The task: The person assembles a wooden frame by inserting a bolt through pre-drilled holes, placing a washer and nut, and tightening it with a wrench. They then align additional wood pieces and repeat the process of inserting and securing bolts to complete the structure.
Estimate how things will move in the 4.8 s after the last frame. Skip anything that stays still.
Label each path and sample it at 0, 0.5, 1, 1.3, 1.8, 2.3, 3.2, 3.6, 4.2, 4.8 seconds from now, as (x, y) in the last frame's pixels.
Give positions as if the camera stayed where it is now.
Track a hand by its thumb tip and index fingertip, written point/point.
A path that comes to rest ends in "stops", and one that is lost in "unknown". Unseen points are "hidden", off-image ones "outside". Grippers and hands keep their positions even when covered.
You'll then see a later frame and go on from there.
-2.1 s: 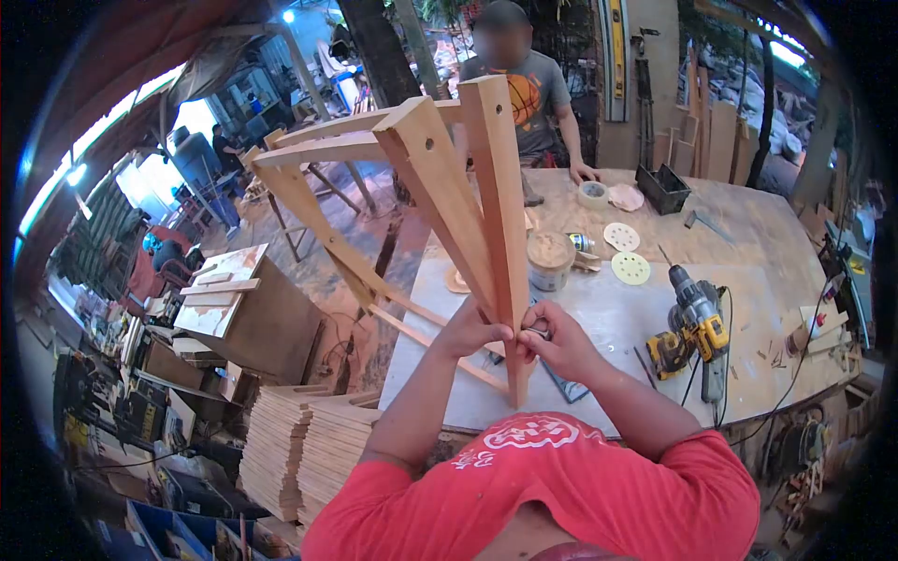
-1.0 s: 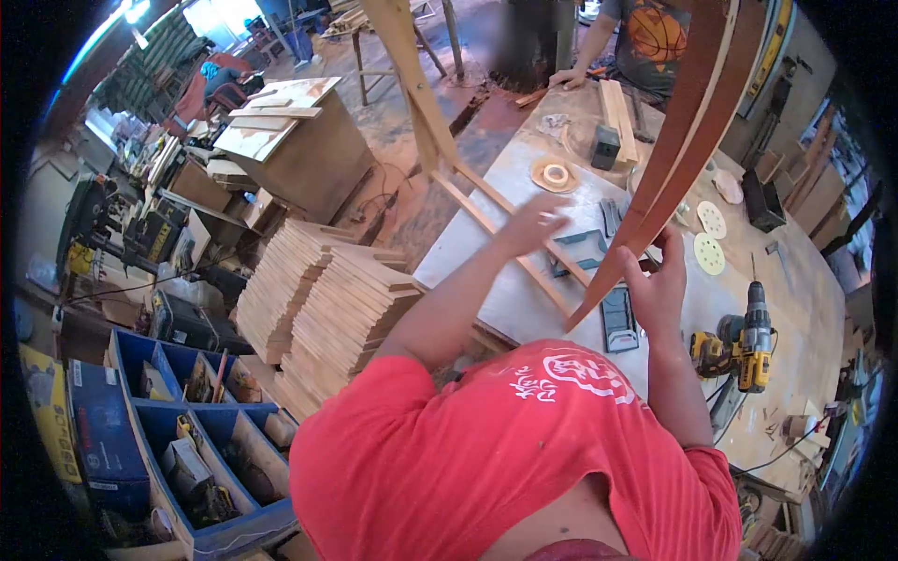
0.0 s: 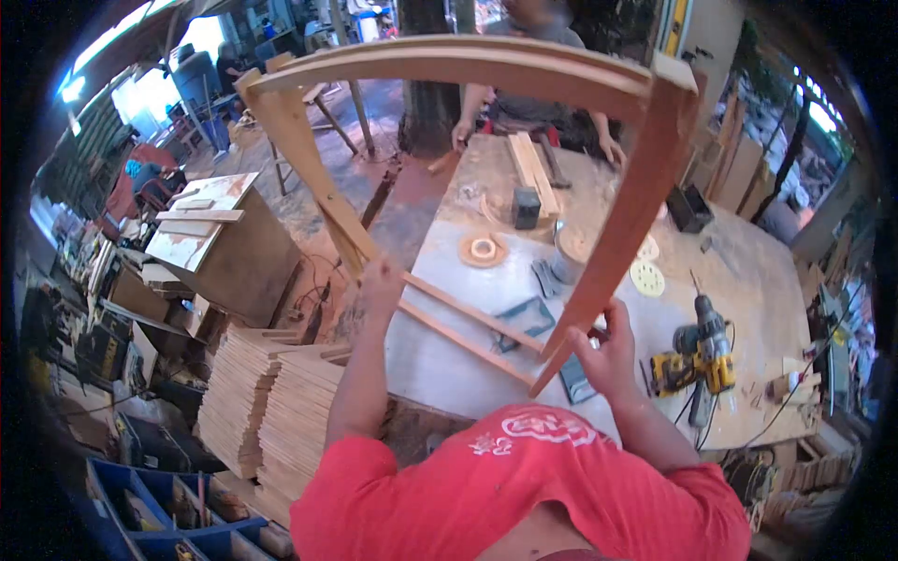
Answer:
folding wooden frame: (617, 238) (605, 246) (619, 252) (637, 241) (624, 251) (629, 244) (639, 250) (636, 258) (633, 257) (636, 246)
long steel bolt: (596, 334) (611, 319) (619, 321) (623, 322) (629, 324) (642, 292) (642, 321) hidden hidden hidden
left hand: (400, 268)/(393, 259) (621, 300)/(609, 249) (618, 294)/(619, 231) (633, 295)/(622, 241) (624, 291)/(618, 242) (629, 266)/(623, 230) (626, 280)/(626, 243) (627, 282)/(638, 254) (623, 288)/(631, 262) (623, 280)/(635, 248)
right hand: (571, 331)/(590, 299) (583, 324)/(603, 291) (588, 316)/(603, 287) (593, 316)/(609, 285) (634, 332)/(632, 340) (597, 308)/(625, 297) (597, 336)/(625, 323) (607, 343)/(603, 345) (610, 334)/(608, 311) (607, 339)/(611, 322)

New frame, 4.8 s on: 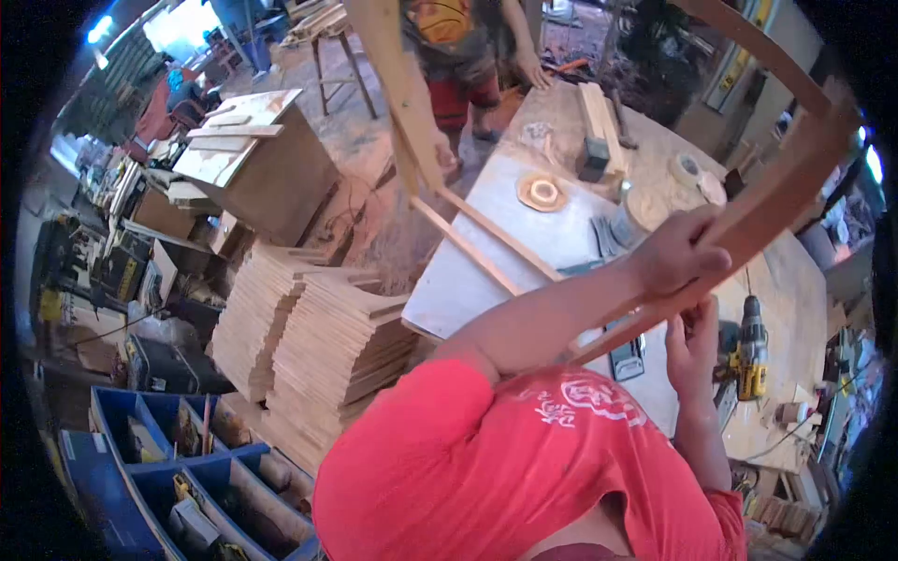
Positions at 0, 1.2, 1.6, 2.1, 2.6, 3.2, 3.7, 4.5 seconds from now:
folding wooden frame: (737, 231) (710, 261) (690, 257) (720, 265) (708, 267) (701, 317) (683, 330) (701, 329)
long steel bolt: hidden (693, 315) (680, 314) (673, 335) (665, 343) (634, 370) (618, 377) (637, 369)
teal drill bit case tray: (626, 356) (626, 356) (626, 356) (635, 338) (678, 310) stops
teal case lid with clear window: (582, 269) (582, 269) (582, 269) (582, 269) (582, 269) (571, 283) (653, 265) (686, 285)
left hand: (727, 264)/(728, 232) (693, 267)/(698, 255) (668, 257)/(671, 234) (651, 278)/(678, 267) (645, 275)/(672, 278) (653, 294)/(645, 302) (633, 308)/(631, 315) (661, 305)/(655, 310)
right hand: (676, 319)/(684, 302) (658, 339)/(660, 334) (672, 347)/(677, 340) (632, 368)/(654, 340) (673, 333)/(695, 316) (586, 303)/(583, 265) (659, 289)/(674, 257) (634, 382)/(636, 377)

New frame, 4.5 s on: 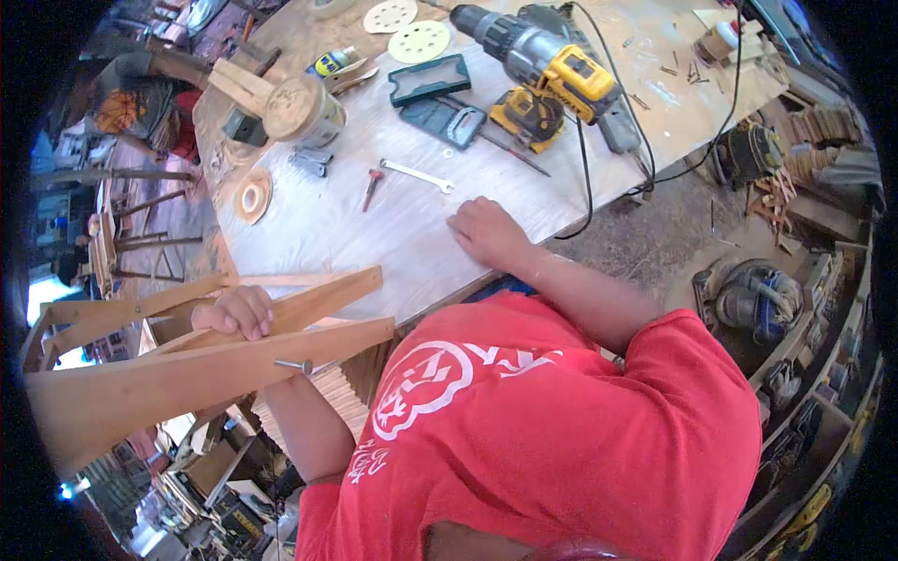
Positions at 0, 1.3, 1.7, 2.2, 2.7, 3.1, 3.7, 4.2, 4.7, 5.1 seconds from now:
folding wooden frame: (203, 365) (153, 351) (201, 339) (201, 339) (201, 339) (214, 345) (227, 319) (222, 313) stops
long steel bolt: (293, 366) hidden (289, 361) (289, 361) (307, 345) (323, 332) (305, 347) (308, 346) (300, 349) (300, 346)
small metal washer: hidden hidden hidden (281, 432) (280, 404) (270, 386) (255, 355) (260, 352) (262, 347) (265, 346)
left hand: (206, 350)/(230, 329) (212, 337)/(230, 296) (212, 369)/(212, 315) (309, 447)/(278, 442) (282, 411)/(273, 395) (262, 357)/(253, 354) (265, 357)/(252, 359) (267, 360)/(258, 351) (267, 355)/(264, 345) (268, 353)/(265, 343)
right hand: (458, 232)/(457, 224) (559, 83)/(559, 68) (630, 82)/(629, 77) (294, 434)/(282, 444) (298, 412)/(280, 414) (332, 347)/(321, 324) (314, 368)/(305, 326) (327, 368)/(307, 330) (321, 368)/(299, 336) (316, 362)/(304, 333)

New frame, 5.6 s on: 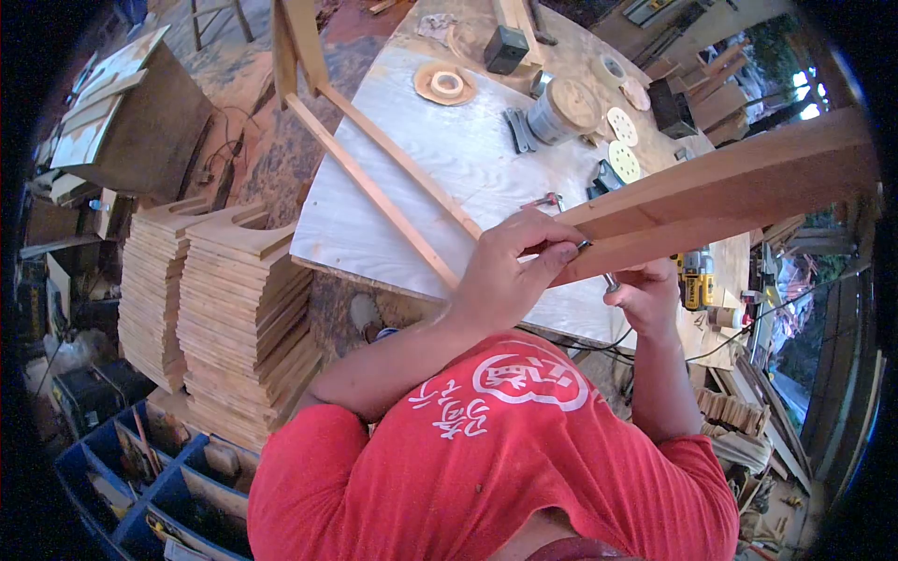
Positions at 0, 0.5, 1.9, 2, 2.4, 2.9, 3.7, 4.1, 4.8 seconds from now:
folding wooden frame: (666, 210) (690, 145) (616, 140) (622, 160) (655, 188) (657, 218) (651, 247) stops
long steel bolt: (610, 282) (600, 289) (565, 306) (565, 306) (565, 306) (579, 305) stops
small metal washer: (584, 245) hidden hidden hidden hidden (550, 262) (548, 269) stops
left hand: (569, 257)/(571, 242) (573, 286)/(565, 246) (536, 296)/(529, 262) (540, 297)/(531, 259) (543, 297)/(533, 260) (543, 297)/(540, 259) (535, 309)/(534, 261) (539, 314)/(535, 265) (532, 300)/(537, 261)
right hand: (606, 304)/(612, 268) (614, 313)/(604, 280) (541, 265)/(518, 247) (538, 261)/(514, 240) (580, 297)/(575, 242) (565, 329)/(574, 292) (570, 337)/(569, 304) (559, 341)/(572, 304) (563, 336)/(576, 298)

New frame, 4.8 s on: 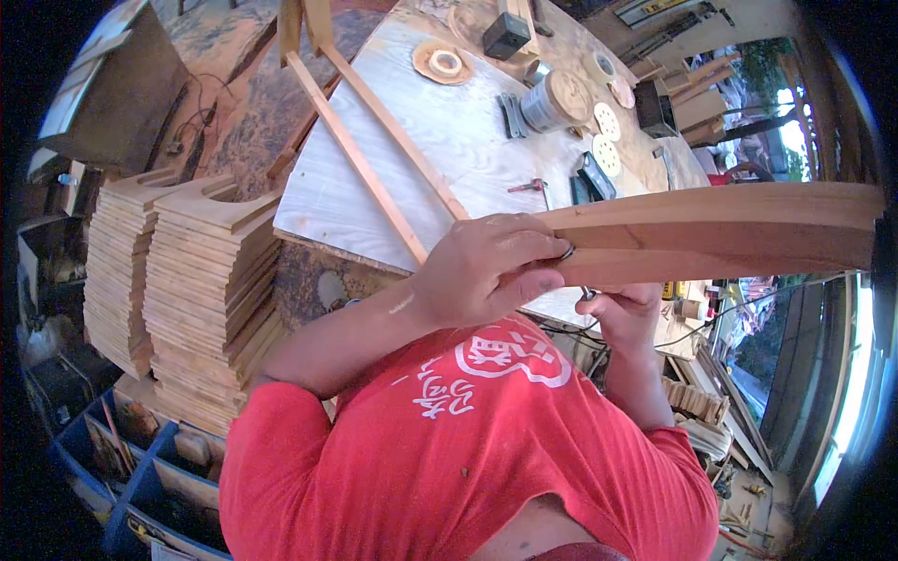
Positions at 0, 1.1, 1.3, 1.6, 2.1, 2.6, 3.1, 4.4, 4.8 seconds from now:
folding wooden frame: (659, 238) (656, 241) (654, 246) (652, 245) (653, 240) (654, 241) (652, 237) (646, 223) (651, 219)
long steel bolt: (586, 293) (585, 294) (582, 298) (580, 299) (582, 296) (583, 296) (583, 293) (583, 277) (583, 275)
small metal washer: (567, 252) (537, 241) (535, 240) hidden hidden hidden hidden (543, 226) (557, 229)
left hand: (553, 281)/(558, 245) (531, 235)/(524, 235) (526, 231)/(519, 228) (542, 247)/(548, 240) (560, 275)/(552, 253) (556, 275)/(552, 252) (542, 245)/(534, 238) (530, 235)/(534, 219) (538, 237)/(543, 222)
right hand: (573, 316)/(584, 281) (568, 311)/(583, 279) (565, 311)/(578, 279) (569, 308)/(577, 286) (572, 303)/(579, 281) (566, 303)/(587, 289) (567, 304)/(589, 289) (562, 296)/(584, 258) (564, 293)/(587, 262)

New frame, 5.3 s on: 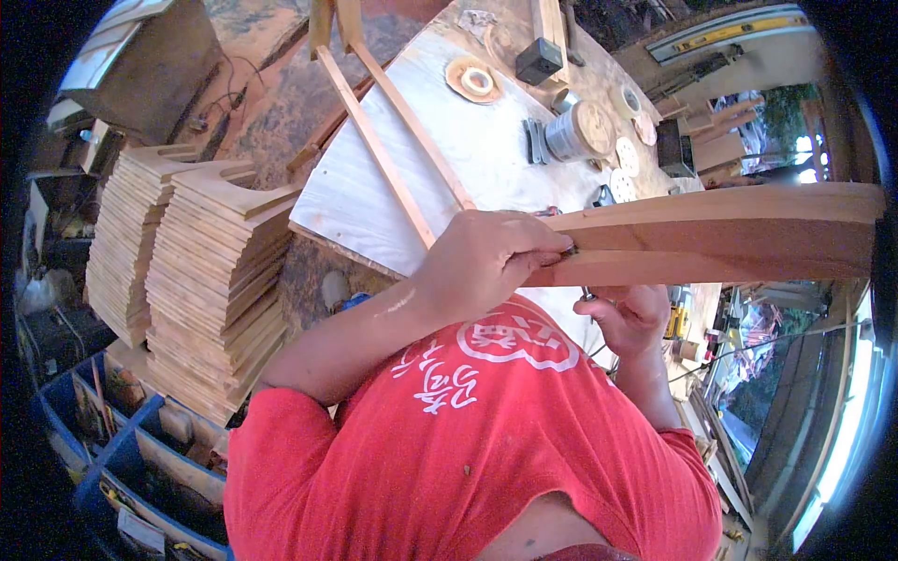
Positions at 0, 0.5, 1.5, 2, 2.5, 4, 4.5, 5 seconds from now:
folding wooden frame: (659, 238) (664, 232) (688, 202) (692, 214) (683, 219) (682, 196) (667, 220) (660, 227)
long steel bolt: (586, 293) (592, 288) (592, 277) (587, 284) (587, 287) (606, 281) (585, 284) (583, 284)
left hand: (543, 255)/(560, 243) (553, 250)/(561, 237) (557, 237)/(562, 229) (568, 288)/(567, 241) (582, 309)/(570, 240) (598, 295)/(579, 218) (589, 298)/(578, 223) (586, 294)/(568, 234)
right hand: (568, 315)/(589, 283) (575, 309)/(592, 278) (579, 290)/(599, 278) (573, 307)/(596, 279) (573, 304)/(596, 279) (550, 244)/(524, 217) (539, 251)/(533, 229) (562, 223)/(546, 216)

